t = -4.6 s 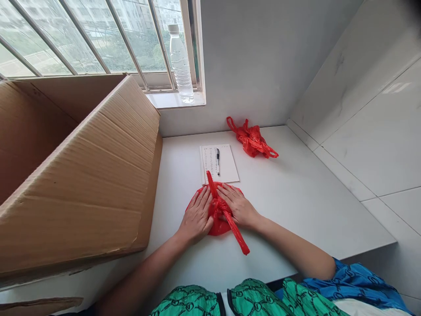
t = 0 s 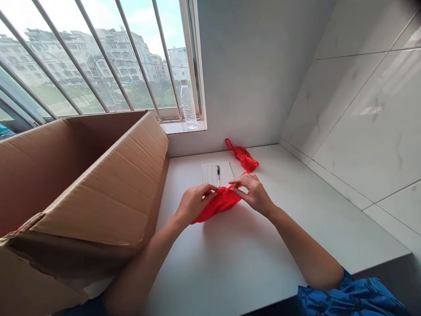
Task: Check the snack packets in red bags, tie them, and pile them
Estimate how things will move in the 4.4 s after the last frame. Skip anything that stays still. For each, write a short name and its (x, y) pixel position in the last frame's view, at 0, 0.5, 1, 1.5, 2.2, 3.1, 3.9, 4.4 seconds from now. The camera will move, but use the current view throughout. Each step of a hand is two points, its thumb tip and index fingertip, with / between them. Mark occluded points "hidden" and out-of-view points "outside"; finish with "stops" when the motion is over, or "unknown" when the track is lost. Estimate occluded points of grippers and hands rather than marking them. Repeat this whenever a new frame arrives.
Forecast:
red plastic bag: (218, 203) (226, 202) (225, 194) (227, 197) (233, 198) (234, 208) (231, 206) (232, 210)
left hand: (214, 194)/(217, 193) (214, 194)/(218, 187) (199, 180)/(197, 174) (205, 192)/(216, 183) (230, 221)/(244, 224) (214, 209)/(212, 206) (217, 216)/(214, 214) (218, 206)/(221, 204)
right hand: (233, 188)/(229, 184) (239, 196)/(238, 194) (254, 176)/(257, 182) (224, 214)/(221, 214) (237, 223)/(235, 213) (235, 207)/(223, 200) (236, 194)/(232, 192) (233, 200)/(230, 196)

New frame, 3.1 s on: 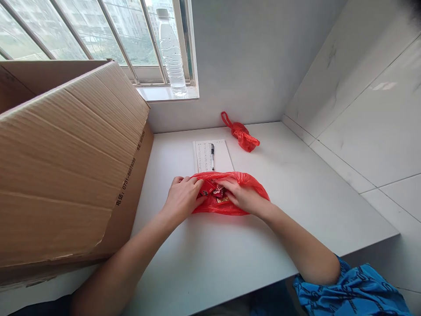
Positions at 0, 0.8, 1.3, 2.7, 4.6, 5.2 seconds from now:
left hand: (204, 195)/(201, 191) (207, 203)/(204, 200) (209, 192)/(212, 189) (210, 181)/(208, 192) (213, 191)/(215, 187) (218, 192)/(214, 194)
right hand: (228, 192)/(215, 184) (230, 179)/(226, 176) (226, 185)/(223, 181) (226, 179)/(224, 186) (227, 186)/(220, 186) (223, 180)/(221, 188)

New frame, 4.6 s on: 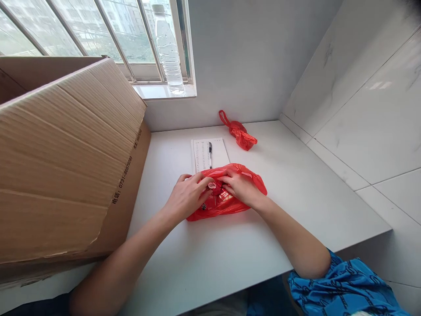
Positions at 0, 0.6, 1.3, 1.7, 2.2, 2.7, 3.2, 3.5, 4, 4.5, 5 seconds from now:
red plastic bag: (226, 193) (224, 196) (224, 196) (224, 196) (222, 193) (229, 196) (229, 196) (229, 196) (221, 193) (218, 191) (215, 191)
red and gold snack packet: (224, 197) (224, 197) (224, 197) (224, 197) (220, 191) (216, 185) (217, 183) (217, 184) (217, 192) stops
left hand: (210, 189)/(212, 186) (215, 190)/(211, 193) (214, 185)/(214, 184) (210, 186)/(212, 178) (203, 204)/(204, 201) (217, 189)/(215, 193) (217, 189)/(213, 193) (216, 190)/(209, 196) (192, 186)/(188, 187) (192, 194)/(183, 184) (179, 194)/(183, 183)
right hand: (224, 184)/(217, 185) (220, 178)/(218, 186) (219, 180)/(219, 185) (225, 177)/(224, 186) (234, 197)/(222, 187) (224, 176)/(226, 182) (222, 178)/(223, 184) (222, 179)/(223, 184) (243, 180)/(243, 183) (251, 187)/(253, 183) (243, 172)/(255, 175)

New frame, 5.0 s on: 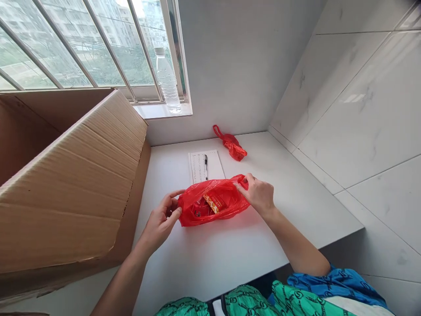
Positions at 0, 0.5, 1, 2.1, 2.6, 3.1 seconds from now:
red plastic bag: (212, 201) (211, 200) (205, 204) (213, 210) (205, 214) (204, 218)
left hand: (181, 205)/(185, 195) (169, 210)/(168, 203) (139, 170)/(128, 160) (210, 192)/(195, 161) (194, 177)/(205, 172) (178, 192)/(182, 188)
right hand: (236, 183)/(247, 184) (249, 172)/(251, 177) (267, 159)/(260, 141) (212, 162)/(199, 175) (211, 187)/(203, 189) (236, 217)/(238, 220)

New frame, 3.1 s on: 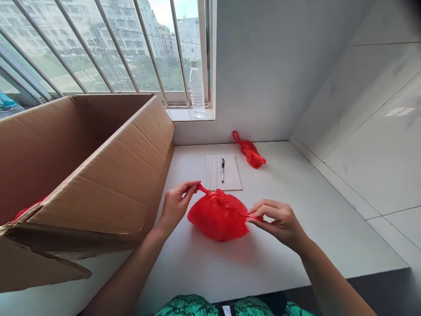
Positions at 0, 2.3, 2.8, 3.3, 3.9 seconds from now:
red plastic bag: (219, 216) (58, 220) hidden hidden hidden
red plastic bag: (251, 153) (251, 153) (247, 152) (240, 164) (218, 203)
left hand: (198, 187)/(202, 185) (28, 172)/(24, 169) unknown

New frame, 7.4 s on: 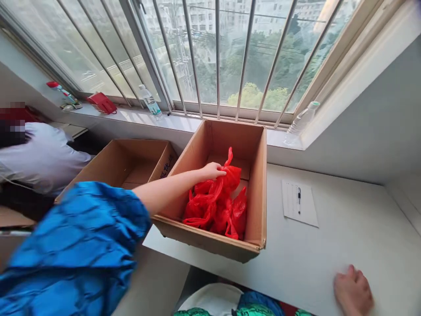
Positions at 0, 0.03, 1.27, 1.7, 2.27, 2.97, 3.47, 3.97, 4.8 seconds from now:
red plastic bag: (228, 177) (227, 180) (208, 179) hidden hidden hidden hidden hidden hidden
left hand: (226, 173)/(224, 175) (226, 175)/(223, 177) (220, 181)/(219, 177) unknown
right hand: (338, 273)/(346, 255) (338, 273)/(346, 255) (313, 286)/(324, 282) unknown

